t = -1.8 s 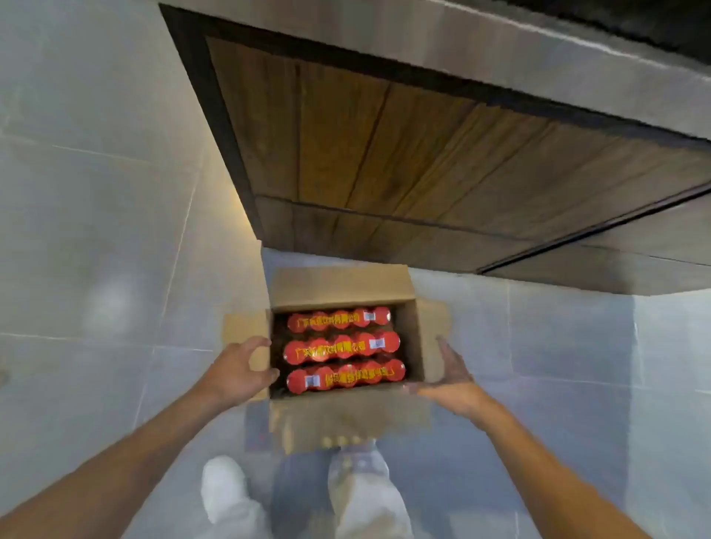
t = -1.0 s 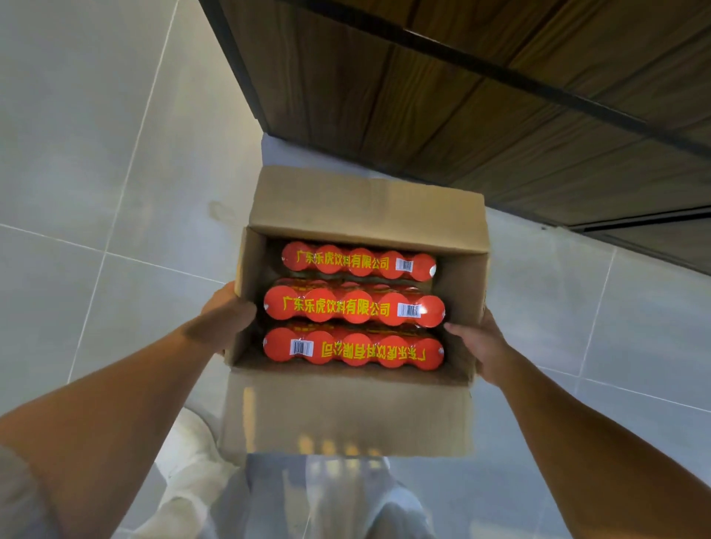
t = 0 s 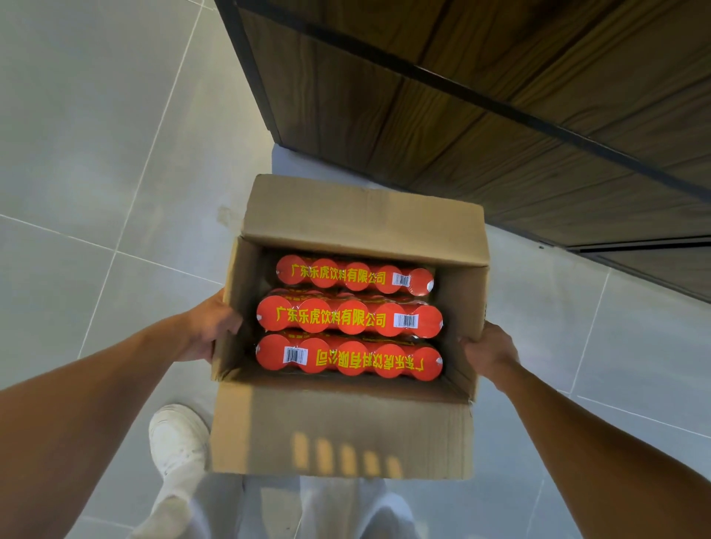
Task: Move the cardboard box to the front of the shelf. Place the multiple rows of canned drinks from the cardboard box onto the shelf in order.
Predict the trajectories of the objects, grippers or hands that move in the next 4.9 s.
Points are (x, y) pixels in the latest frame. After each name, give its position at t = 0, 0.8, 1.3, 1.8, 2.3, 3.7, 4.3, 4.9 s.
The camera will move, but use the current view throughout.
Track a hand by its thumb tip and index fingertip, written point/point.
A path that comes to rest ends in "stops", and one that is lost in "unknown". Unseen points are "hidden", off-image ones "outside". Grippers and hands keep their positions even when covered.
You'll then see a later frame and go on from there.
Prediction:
open cardboard box: (352, 325) (158, 393) outside hidden hidden outside outside outside
red shrink-wrapped drink pack: (350, 317) (116, 393) outside hidden hidden outside outside outside
red shrink-wrapped drink pack: (349, 357) (158, 445) outside hidden hidden outside outside outside
left hand: (241, 336)/(256, 301) outside unknown
right hand: (459, 335)/(469, 332) (325, 336)/(339, 322) outside unknown

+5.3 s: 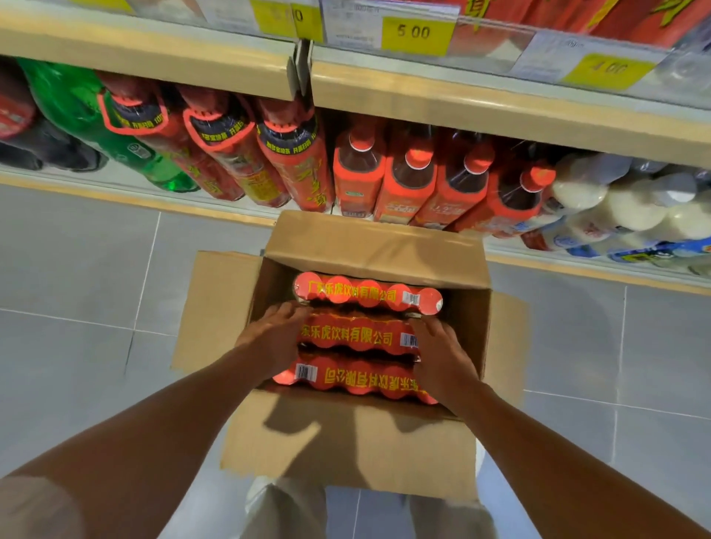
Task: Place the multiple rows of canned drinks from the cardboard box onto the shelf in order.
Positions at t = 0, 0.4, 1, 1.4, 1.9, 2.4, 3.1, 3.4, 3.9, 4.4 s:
red shrink-wrapped drink pack: (355, 333) (359, 331) (363, 329) (445, 348) hidden hidden hidden hidden hidden hidden
left hand: (296, 343)/(308, 303) (306, 342)/(312, 310) (298, 338)/(302, 302) (147, 457)/(187, 296) unknown
right hand: (414, 357)/(411, 315) (417, 353)/(412, 312) (421, 353)/(429, 309) outside/(683, 279) unknown

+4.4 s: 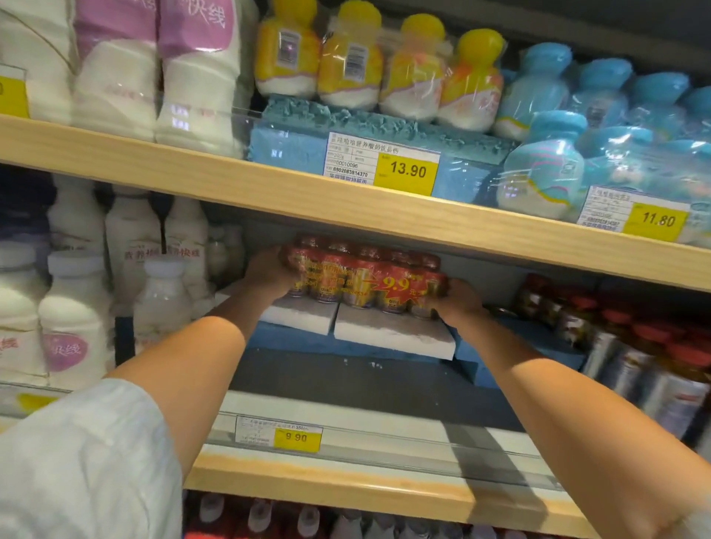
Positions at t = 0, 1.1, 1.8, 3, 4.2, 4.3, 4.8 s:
left hand: (308, 273)/(295, 260) (306, 300)/(286, 282) (146, 402)/(162, 273) outside outside outside outside
right hand: (416, 297)/(427, 294) (388, 315)/(417, 284) (200, 448)/(311, 319) outside outside outside outside

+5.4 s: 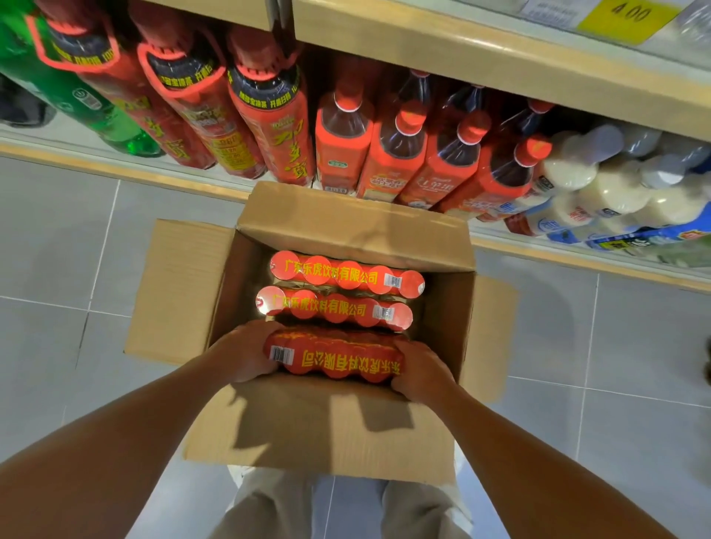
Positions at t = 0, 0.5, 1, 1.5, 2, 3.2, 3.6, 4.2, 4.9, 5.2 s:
red shrink-wrapped drink pack: (336, 356) (336, 352) (357, 356) hidden hidden hidden hidden hidden hidden hidden
left hand: (283, 366)/(288, 329) (270, 364)/(277, 326) (254, 408)/(253, 319) unknown
right hand: (386, 383)/(388, 343) (401, 384)/(409, 329) (466, 376)/(460, 320) unknown

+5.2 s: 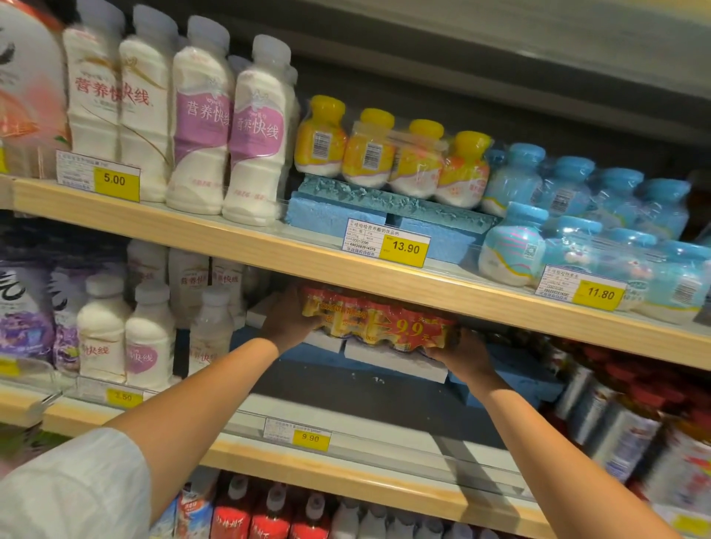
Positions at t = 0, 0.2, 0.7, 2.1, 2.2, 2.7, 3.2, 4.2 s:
left hand: (328, 318)/(313, 283) (329, 324)/(317, 294) (317, 358)/(290, 317) outside/(220, 449) outside/(209, 465) outside outside outside
right hand: (421, 351)/(439, 328) (419, 356)/(441, 332) (409, 391)/(441, 379) outside/(337, 498) outside/(314, 509) outside outside outside

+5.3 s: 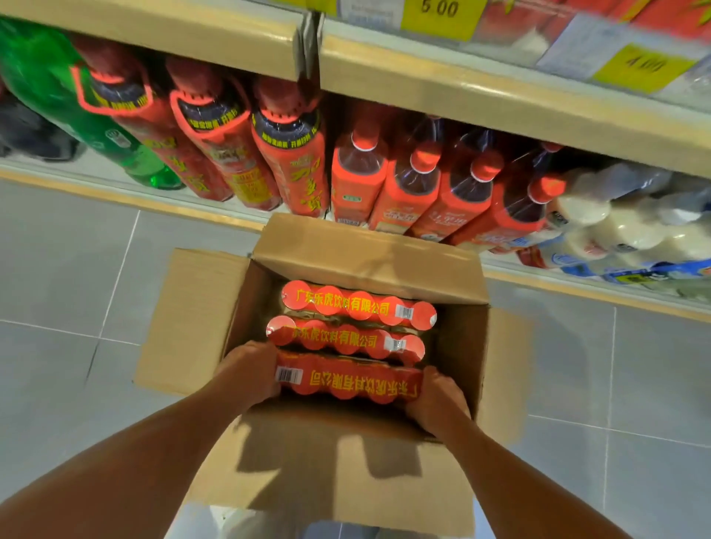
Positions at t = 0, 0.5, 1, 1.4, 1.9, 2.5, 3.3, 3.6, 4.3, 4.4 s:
red shrink-wrapped drink pack: (347, 378) (374, 378) hidden hidden hidden hidden hidden hidden hidden hidden
left hand: (273, 376)/(264, 359) (250, 387)/(249, 346) unknown
right hand: (404, 397)/(417, 382) (481, 430)/(483, 397) unknown

